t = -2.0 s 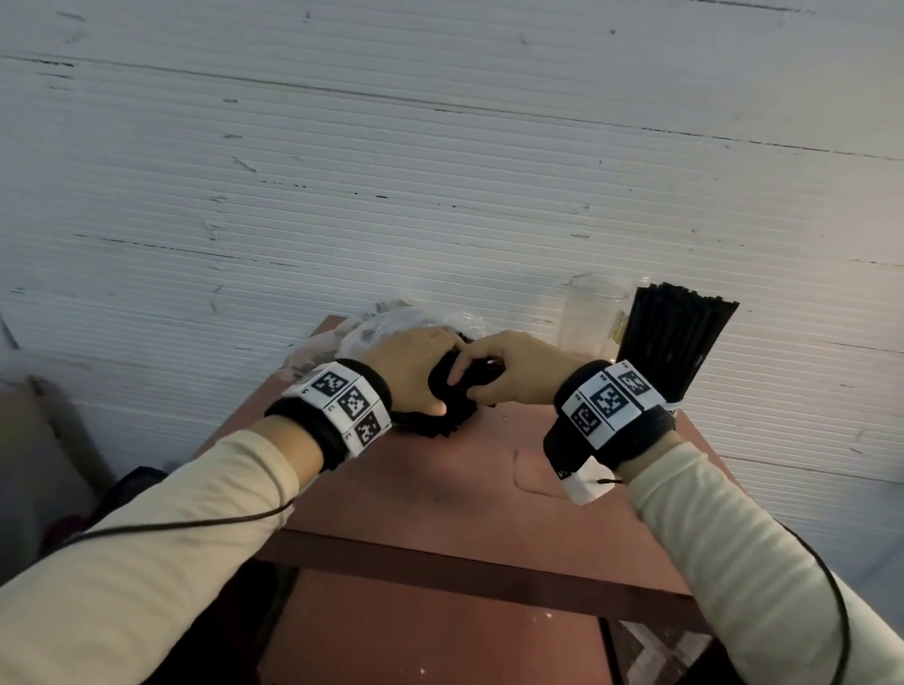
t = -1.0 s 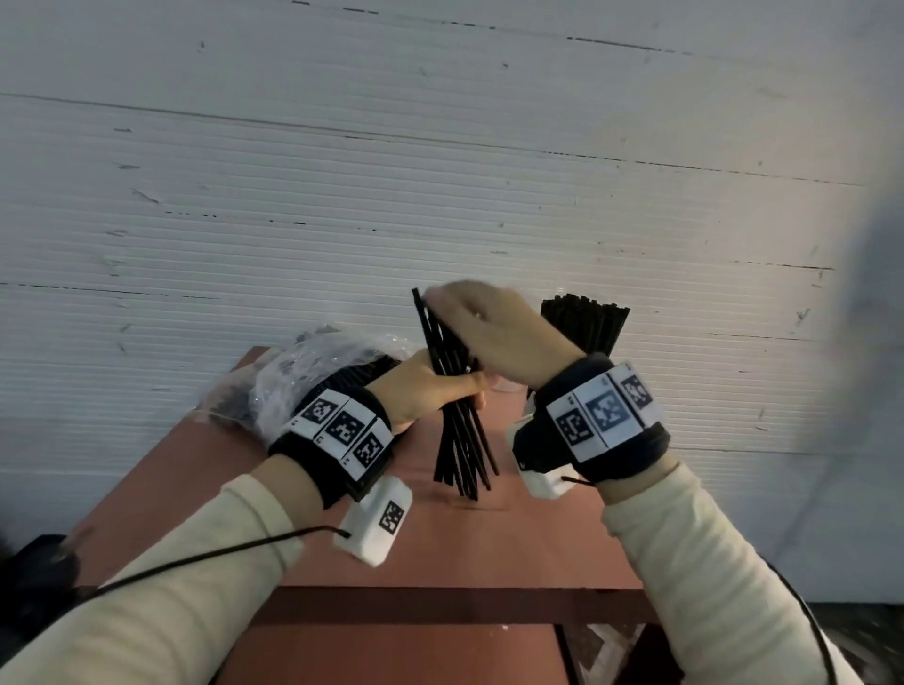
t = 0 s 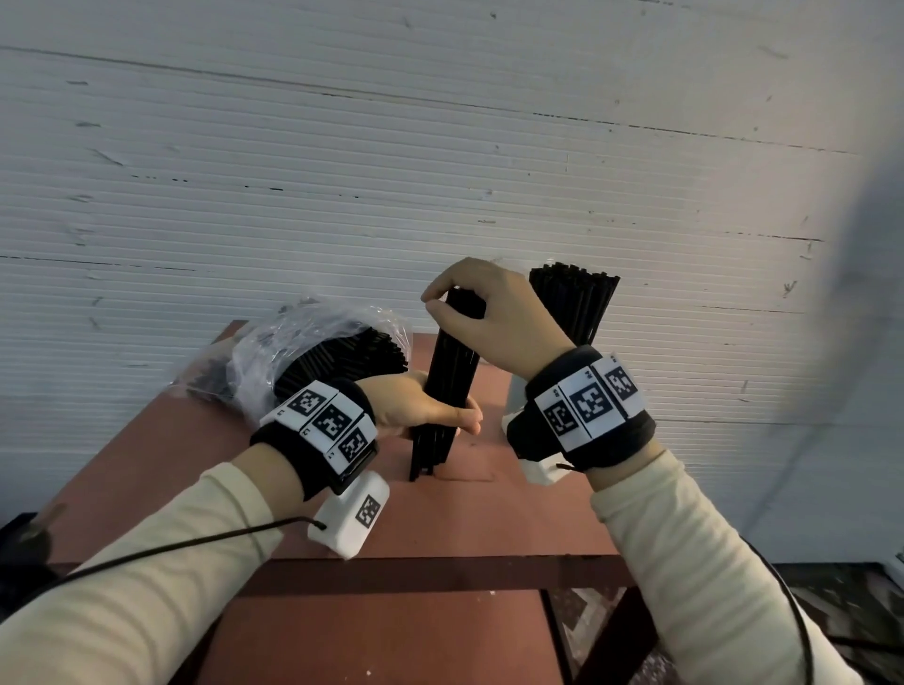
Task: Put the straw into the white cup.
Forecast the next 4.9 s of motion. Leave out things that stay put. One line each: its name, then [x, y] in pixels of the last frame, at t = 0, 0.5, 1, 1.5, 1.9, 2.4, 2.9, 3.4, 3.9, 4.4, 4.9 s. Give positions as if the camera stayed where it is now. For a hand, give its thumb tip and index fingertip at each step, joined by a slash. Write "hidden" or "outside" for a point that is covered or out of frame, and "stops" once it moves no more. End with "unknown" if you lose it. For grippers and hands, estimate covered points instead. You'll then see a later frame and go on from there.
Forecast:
bundle of black straws: [449, 381] [460, 360] [604, 280] [623, 268] [619, 270] [621, 279] [606, 280] [578, 289] [564, 307] [562, 306] [556, 327]
white cup: [517, 404] [517, 404] [517, 404] [547, 410] [536, 417] [535, 424] [534, 424] [530, 426] stops
left hand: [485, 419]/[481, 424] [500, 396]/[471, 416] [547, 394]/[515, 316] [577, 396]/[574, 336] [548, 408]/[552, 350] [552, 403]/[558, 354] [564, 390]/[564, 361] [529, 392]/[541, 372] [544, 411]/[530, 336] [546, 412]/[526, 341] [542, 413]/[524, 346]
right hand: [437, 297]/[431, 296] [444, 331]/[460, 278] [579, 254]/[588, 268] [603, 247]/[611, 260] [597, 251]/[609, 265] [599, 260]/[609, 273] [565, 273]/[574, 279] [541, 282]/[554, 288] [526, 299]/[553, 279] [564, 236]/[580, 182] [572, 260]/[564, 239]

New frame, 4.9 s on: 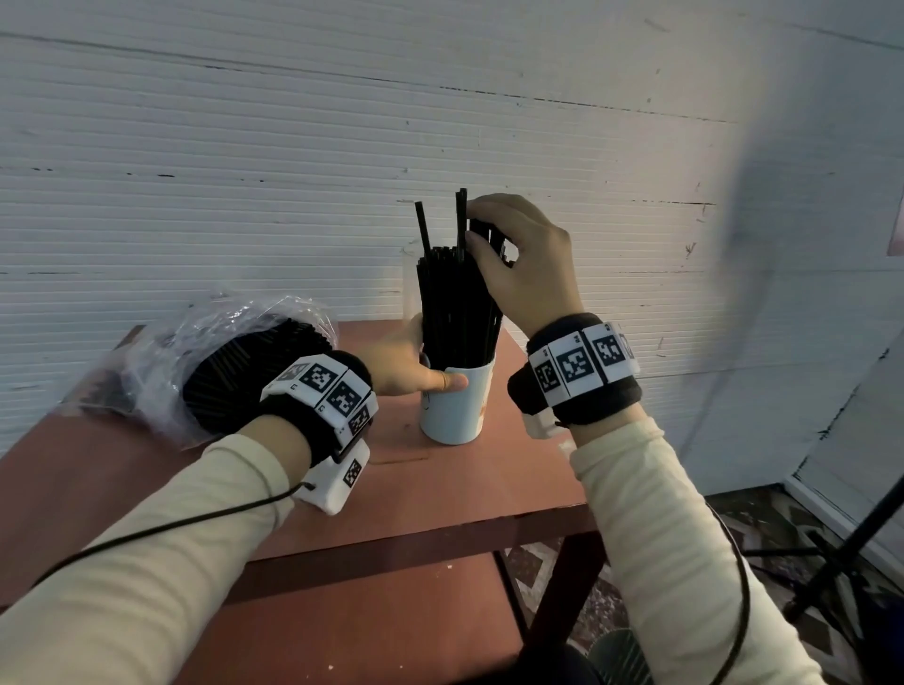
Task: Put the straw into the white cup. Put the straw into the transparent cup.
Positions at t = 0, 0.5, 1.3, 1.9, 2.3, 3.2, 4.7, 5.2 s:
left hand: [468, 386]/[448, 323] [467, 383]/[448, 322] [473, 383]/[445, 319] [466, 384]/[441, 315] [473, 381]/[432, 317] [467, 389]/[455, 338] [456, 378]/[440, 353] [460, 377]/[441, 350]
right hand: [479, 232]/[470, 211] [479, 257]/[473, 213] [469, 256]/[472, 236] [466, 268]/[456, 240] [475, 275]/[471, 237] [465, 298]/[474, 303] [464, 308]/[472, 318] [462, 291]/[465, 299]

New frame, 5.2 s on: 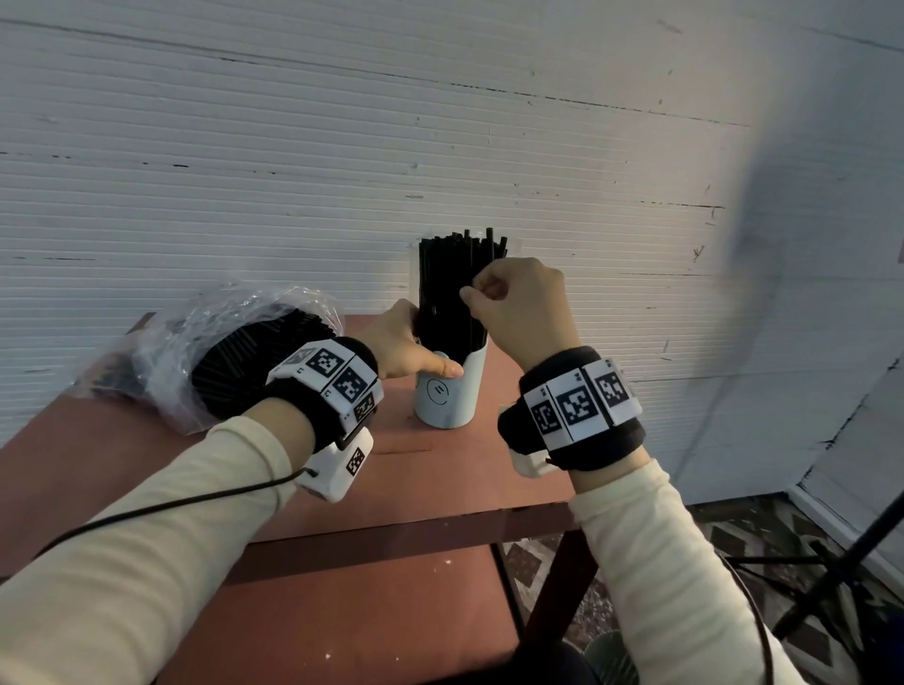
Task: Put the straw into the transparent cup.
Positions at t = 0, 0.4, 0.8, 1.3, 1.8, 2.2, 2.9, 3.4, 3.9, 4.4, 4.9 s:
white cup: [449, 388] [449, 384] [450, 388] [451, 388] [441, 382] [336, 302] [336, 300] [343, 303] stops
transparent cup: hidden hidden hidden hidden hidden hidden [426, 263] [427, 283] [425, 282] [418, 327] [410, 338]
left hand: [464, 370]/[446, 343] [464, 368]/[449, 342] [465, 370]/[451, 346] [460, 364]/[438, 331] [336, 280]/[341, 228] [247, 319]/[254, 280] [241, 331]/[260, 295] [256, 331]/[271, 296] [256, 329]/[275, 295] [242, 329]/[283, 296] [249, 378]/[272, 326]
right hand: [468, 284]/[471, 292] [475, 294]/[480, 309] [489, 282]/[490, 284] [488, 307]/[493, 309] [435, 359]/[456, 335] [368, 299]/[383, 277] [331, 285]/[377, 291] [399, 277]/[472, 271] [410, 273]/[468, 266] [408, 313]/[452, 293] [396, 325]/[459, 278]

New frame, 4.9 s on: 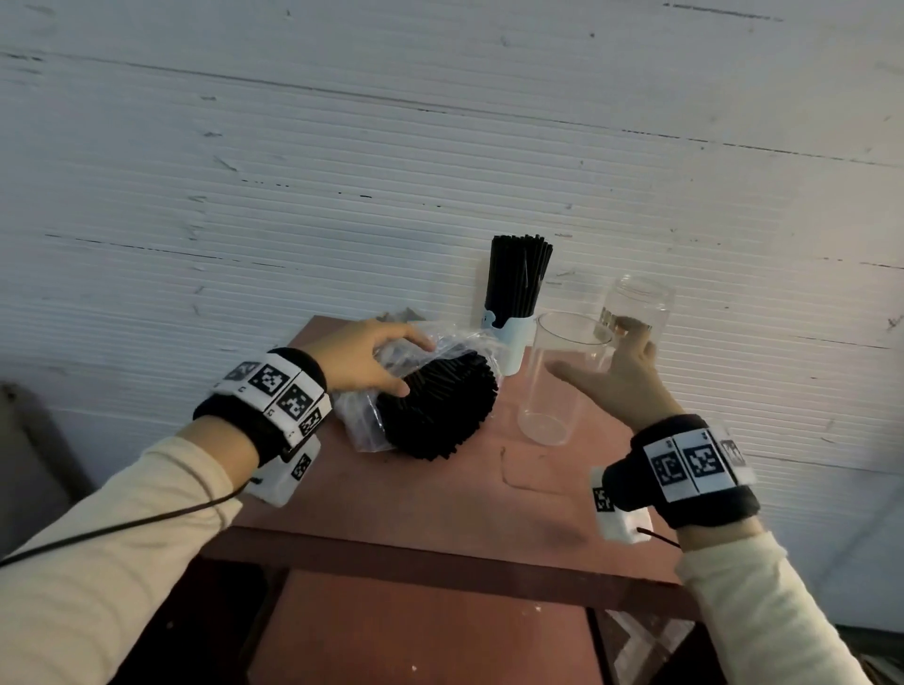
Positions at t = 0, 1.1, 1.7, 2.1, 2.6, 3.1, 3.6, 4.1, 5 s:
bundle of black straws: hidden [391, 356] [441, 352] [506, 365] [485, 310] [491, 324] [556, 319] [548, 397] [593, 371]
left hand: [412, 392]/[439, 349] [340, 342]/[373, 314] [382, 357]/[389, 304] [484, 379]/[484, 367] [477, 339]/[478, 334] [479, 343]/[472, 344] [575, 339]/[565, 356] [555, 424]/[555, 413] [604, 427]/[584, 425]
right hand: [548, 364]/[614, 325] [411, 366]/[393, 362] [481, 376]/[464, 364] [510, 386]/[487, 367] [475, 372]/[488, 384] [512, 334]/[511, 334] [590, 208]/[572, 136] [513, 320]/[506, 288] [537, 363]/[547, 361]

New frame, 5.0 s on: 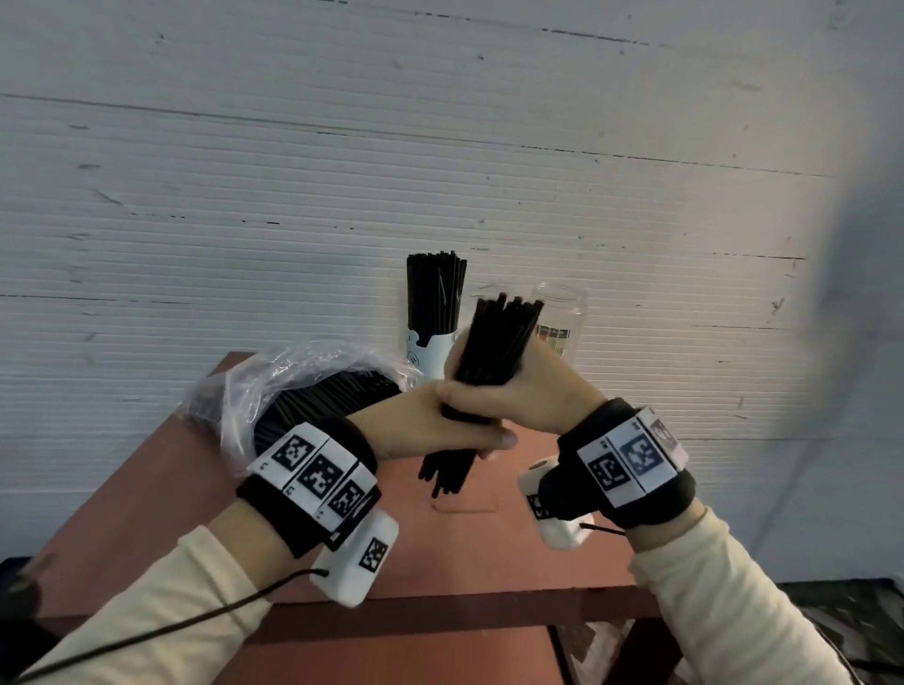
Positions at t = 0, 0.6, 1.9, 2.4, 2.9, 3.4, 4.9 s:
bundle of black straws: [479, 393] [507, 313] [465, 362] stops
bundle of black straws: hidden hidden hidden [310, 413] [327, 396] [369, 389] [461, 420]
left hand: [515, 442]/[500, 440] [504, 375]/[468, 321] [268, 396]/[295, 366] [257, 386]/[290, 352] [264, 391]/[286, 352] [359, 428]/[373, 359] [501, 460]/[497, 440]
right hand: [442, 385]/[453, 382] [482, 299]/[508, 305] [301, 402]/[308, 401] [313, 426]/[289, 411] [341, 412]/[310, 412] [391, 415]/[361, 412] [444, 358]/[432, 333]

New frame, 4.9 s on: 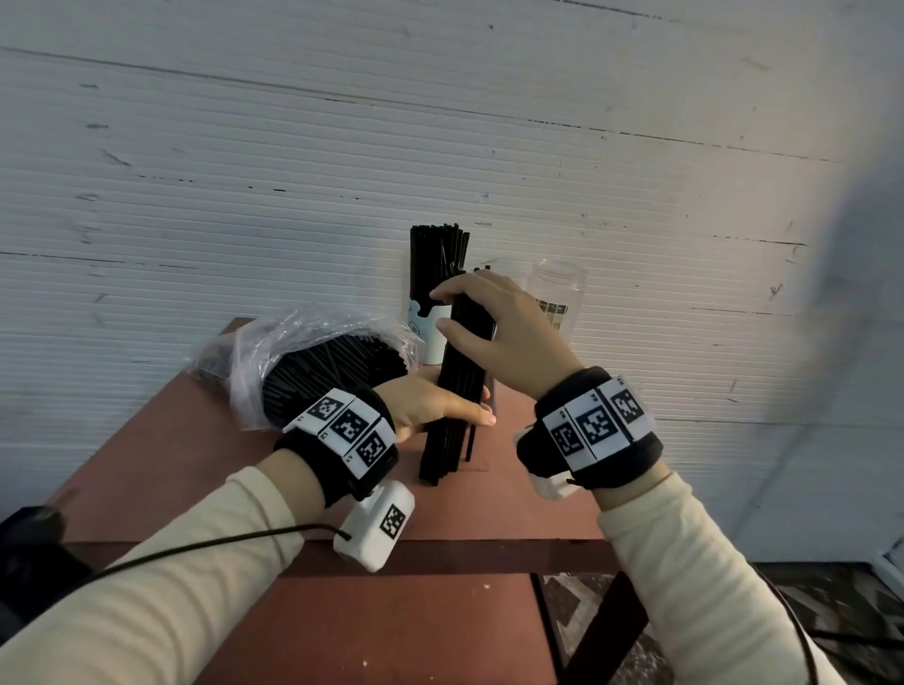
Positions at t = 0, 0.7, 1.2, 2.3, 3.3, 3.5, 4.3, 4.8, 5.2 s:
transparent cup: [472, 347] [472, 347] [480, 361] [481, 366] [473, 352] stops
bundle of black straws: [458, 381] [491, 388] [618, 213] [486, 326] hidden hidden hidden hidden hidden
bundle of black straws: hidden hidden hidden hidden hidden hidden [315, 368] [316, 368] [352, 354]
left hand: [495, 421]/[492, 404] [518, 438]/[508, 419] [519, 345]/[449, 270] [505, 346]/[474, 299] [284, 359]/[307, 333] [272, 356]/[300, 331] [269, 350]/[296, 315] [278, 349]/[293, 311] [315, 374]/[333, 311]
right hand: [443, 320]/[432, 297] [462, 362]/[469, 358] [598, 185]/[613, 190] [474, 244]/[462, 238] [354, 422]/[353, 394] [335, 377]/[332, 368] [322, 382]/[300, 376] [324, 388]/[300, 379] [387, 378]/[363, 368]

